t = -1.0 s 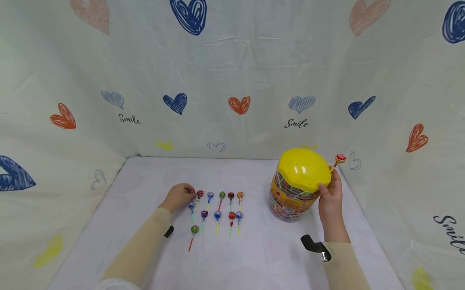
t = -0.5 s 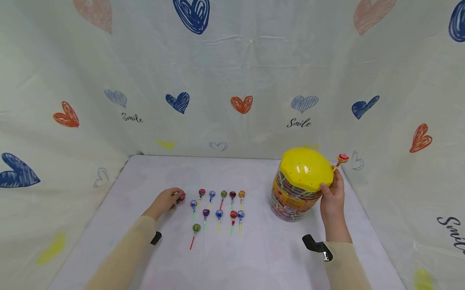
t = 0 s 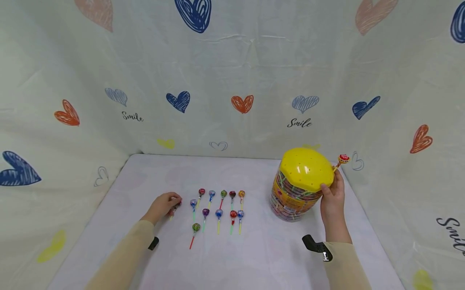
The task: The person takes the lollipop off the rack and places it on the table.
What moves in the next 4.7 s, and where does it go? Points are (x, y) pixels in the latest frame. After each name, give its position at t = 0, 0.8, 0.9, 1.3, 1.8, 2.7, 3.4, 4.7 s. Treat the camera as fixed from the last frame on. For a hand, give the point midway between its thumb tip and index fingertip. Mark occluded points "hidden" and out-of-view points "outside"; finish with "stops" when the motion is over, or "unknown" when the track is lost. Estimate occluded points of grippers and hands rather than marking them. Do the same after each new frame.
orange and red lollipop: (342, 160) (342, 160) (342, 160) (342, 160) (342, 160) (341, 161) (342, 154) (229, 167)
left hand: (176, 203) (182, 190) (190, 185) (233, 172) (304, 163) (346, 165) (350, 159) (229, 173)

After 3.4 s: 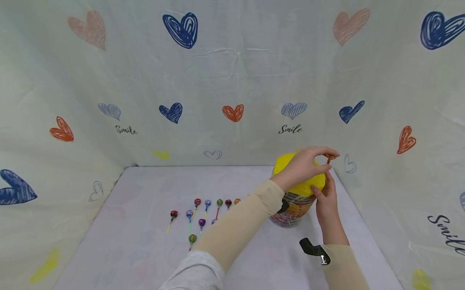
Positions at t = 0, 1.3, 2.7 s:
orange and red lollipop: (331, 157) (223, 174) (160, 212)
left hand: (337, 162) (222, 180) (157, 216)

